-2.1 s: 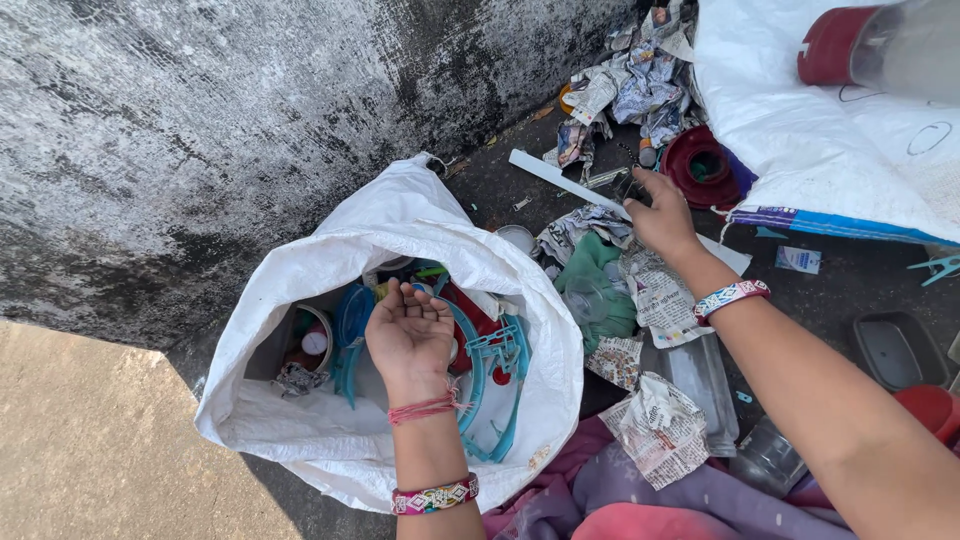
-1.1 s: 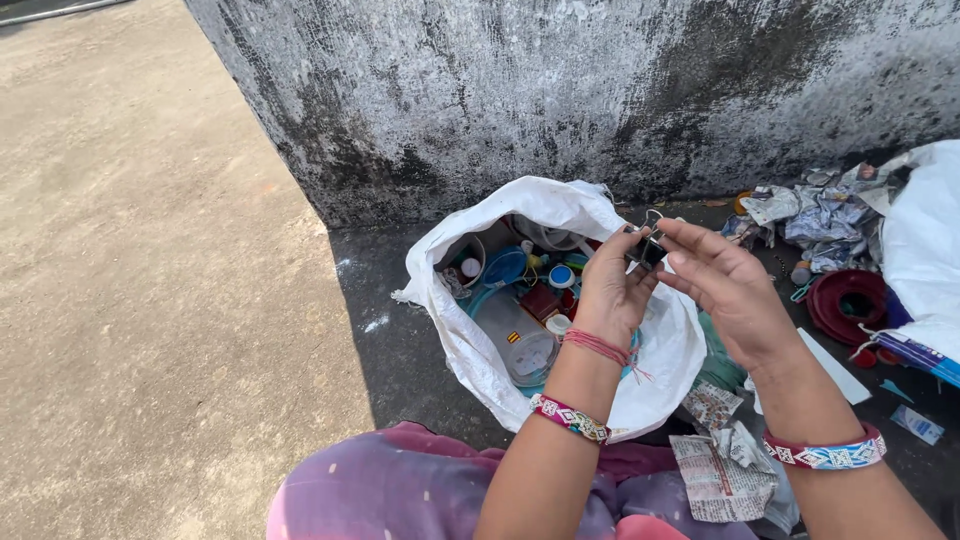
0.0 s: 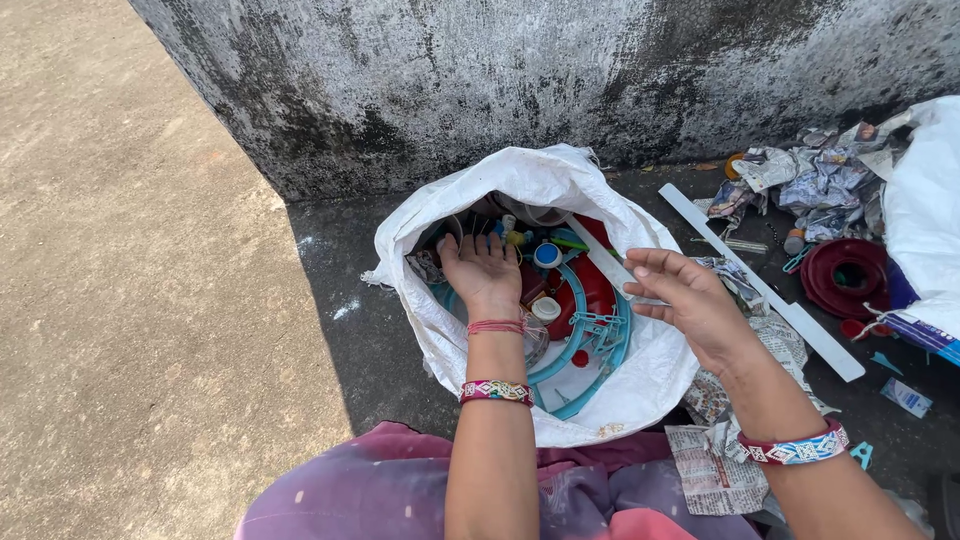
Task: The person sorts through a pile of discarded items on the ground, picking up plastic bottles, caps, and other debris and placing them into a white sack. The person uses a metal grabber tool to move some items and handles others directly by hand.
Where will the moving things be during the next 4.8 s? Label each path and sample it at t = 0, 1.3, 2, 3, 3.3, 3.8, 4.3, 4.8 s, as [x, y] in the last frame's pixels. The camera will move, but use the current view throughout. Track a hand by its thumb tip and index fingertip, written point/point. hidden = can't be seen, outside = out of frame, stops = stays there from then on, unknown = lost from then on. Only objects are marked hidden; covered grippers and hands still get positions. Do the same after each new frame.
small black binder clip: hidden hidden [791, 282] [642, 234] [575, 248] hidden hidden hidden
long white metal rail: [761, 282] [750, 251] [756, 273] stops
left hand: [446, 237]/[464, 233] [579, 222]/[586, 216] [590, 229]/[599, 222] [585, 232]/[613, 218] [528, 243]/[552, 230] [424, 256]/[474, 228] [428, 250]/[489, 220] [501, 226]/[526, 207]
right hand: [644, 272]/[628, 260] [773, 302]/[794, 291] [760, 291]/[779, 287] [681, 260]/[661, 218] [669, 259]/[650, 219] [650, 274]/[637, 242] [638, 283]/[627, 247] [708, 267]/[706, 221]

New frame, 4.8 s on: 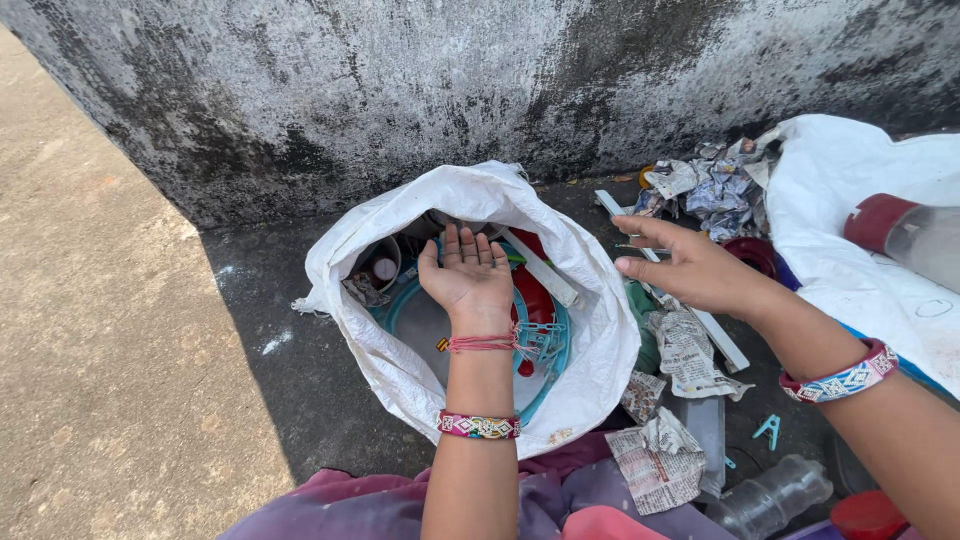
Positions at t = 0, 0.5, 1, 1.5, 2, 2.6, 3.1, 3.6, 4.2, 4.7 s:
long white metal rail: [660, 267] [665, 265] [679, 249] [759, 249] [724, 212] [720, 214] [713, 215] [779, 210] [619, 274] [630, 292]
crumpled newspaper scrap: [650, 202] [650, 202] [650, 202] [650, 202] [645, 217] [650, 231] [662, 202] [636, 210] stops
left hand: [428, 242]/[453, 222] [457, 234]/[476, 222] [487, 237]/[501, 227] [487, 233]/[500, 219] [492, 234]/[504, 223] [494, 237]/[508, 227] [498, 236]/[510, 225] [498, 239]/[509, 229] [511, 251]/[521, 240] [495, 270]/[502, 263]
right hand: [626, 268]/[620, 225] [722, 353]/[731, 307] [724, 308]/[726, 289] [883, 266]/[847, 246] [783, 249]/[774, 231] [803, 246]/[792, 232] [773, 256]/[765, 242] [894, 249]/[874, 227] [641, 313]/[657, 327] [704, 288]/[703, 284]

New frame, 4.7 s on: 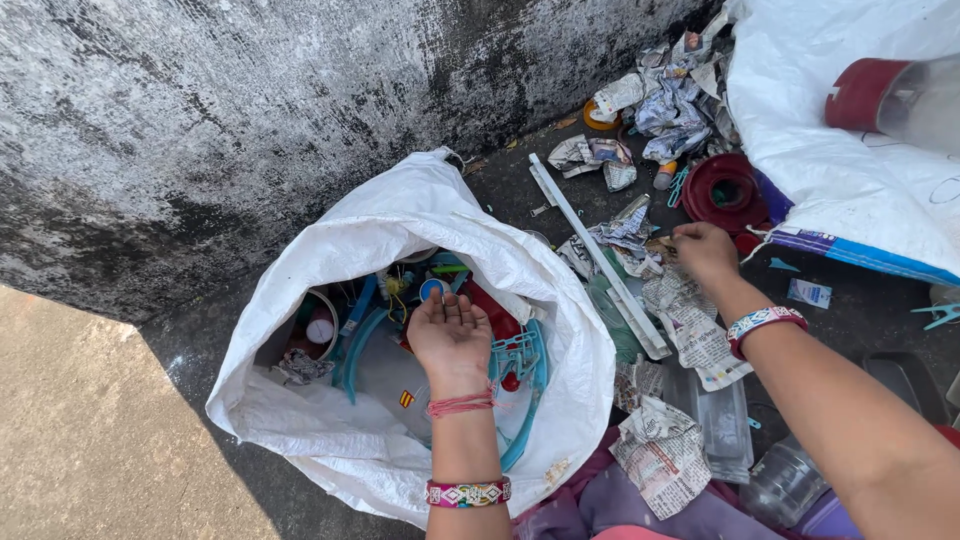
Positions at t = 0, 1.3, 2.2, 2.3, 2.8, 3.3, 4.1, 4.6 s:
light blue plastic fragment: hidden hidden [562, 198] [509, 247] [410, 310] hidden hidden hidden
left hand: [428, 302]/[436, 290] [435, 293]/[447, 281] [417, 282]/[437, 268] [416, 291]/[437, 275] [344, 338]/[387, 307] [213, 399]/[269, 317] [335, 307]/[346, 287] [390, 292]/[400, 280]
right hand: [675, 239]/[673, 233] [654, 240]/[660, 235] [586, 225]/[583, 224] [537, 271]/[536, 264] [550, 321]/[546, 286] [523, 315]/[515, 288] [563, 295]/[567, 261] [597, 255]/[620, 216]

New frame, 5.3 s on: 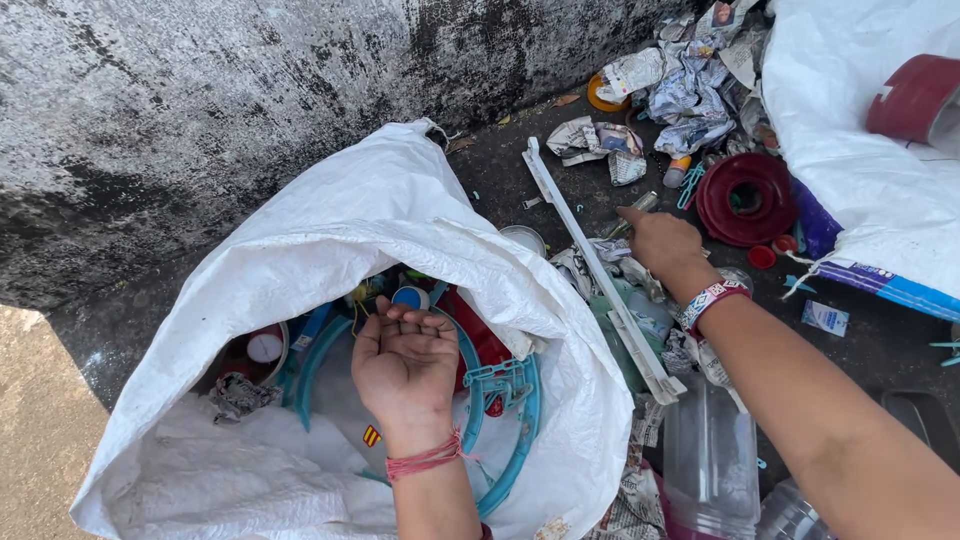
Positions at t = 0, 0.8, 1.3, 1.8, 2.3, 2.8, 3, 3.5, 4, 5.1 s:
small clear plastic tube: [633, 213] [673, 215] [619, 288] [354, 345] hidden hidden hidden hidden hidden hidden
red bottle cap: [762, 256] [762, 256] [762, 256] [762, 256] [762, 256] [762, 256] [762, 256] hidden hidden [674, 236]
left hand: [374, 315]/[382, 302] [364, 320]/[370, 309] [565, 336]/[583, 307] [405, 369]/[396, 346] [251, 344]/[298, 297] [365, 331]/[394, 299] [414, 325]/[437, 295] [437, 332]/[455, 296] [441, 329]/[460, 309] [427, 349]/[441, 319]
right hand: [635, 237]/[621, 205] [667, 198]/[680, 194] [634, 280]/[629, 251] [579, 365]/[575, 309] [581, 353]/[574, 296] [559, 357]/[558, 312] [601, 317]/[597, 291] [739, 290]/[740, 277] [772, 284]/[770, 260] [699, 248]/[685, 258]

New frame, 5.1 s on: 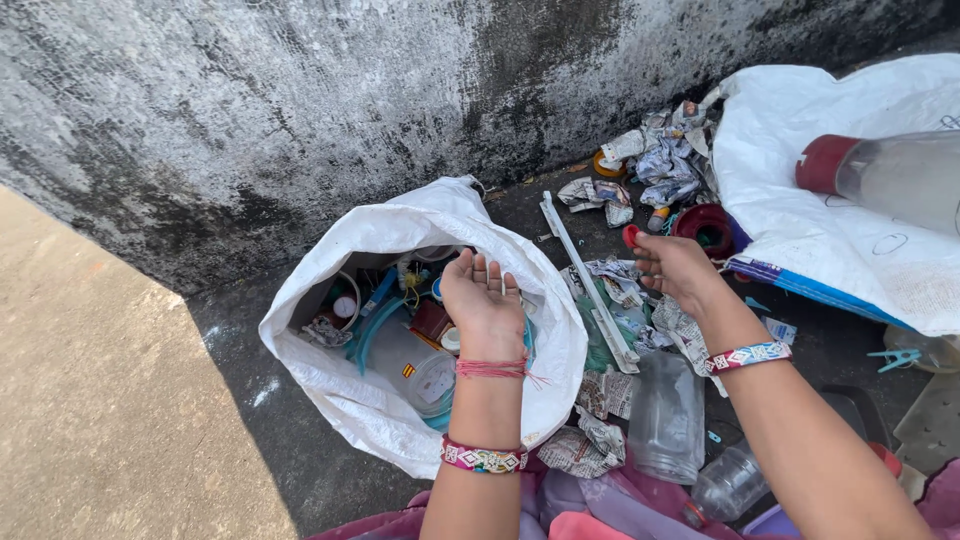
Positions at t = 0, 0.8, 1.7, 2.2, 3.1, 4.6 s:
red bottle cap: [631, 235] [428, 299] hidden hidden hidden hidden
maroon round plastic lid with hole: [702, 233] [702, 233] [702, 233] [702, 233] [700, 230] [526, 239]
left hand: [459, 261]/[469, 250] [400, 310]/[424, 290] [381, 294]/[407, 264] [440, 268]/[462, 266] [454, 261]/[469, 264] [479, 263]/[489, 240]
right hand: [640, 235]/[635, 246] [510, 298]/[503, 274] [501, 318]/[498, 287] [550, 264]/[548, 251] [644, 267]/[666, 262] [561, 225]/[560, 204]

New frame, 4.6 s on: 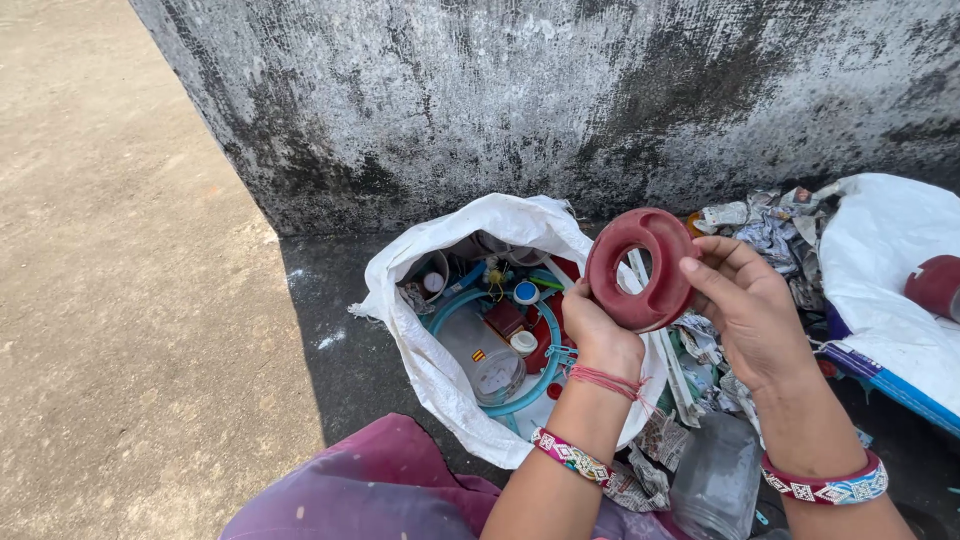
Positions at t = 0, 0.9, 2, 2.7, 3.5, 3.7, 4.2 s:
maroon round plastic lid with hole: [642, 270] [462, 265] [470, 260] [469, 262] [480, 262] [481, 265] [473, 270]
left hand: [583, 282]/[597, 264] [432, 283]/[423, 276] [436, 266]/[441, 254] [471, 263]/[442, 263] [461, 236]/[450, 228] [469, 245]/[444, 235] [546, 267]/[524, 257]
right hand: [695, 262]/[692, 243] [600, 312]/[609, 281] [590, 325]/[593, 299] [584, 330]/[587, 302] [581, 332]/[584, 304] [582, 332]/[585, 304] [586, 321]/[585, 295]

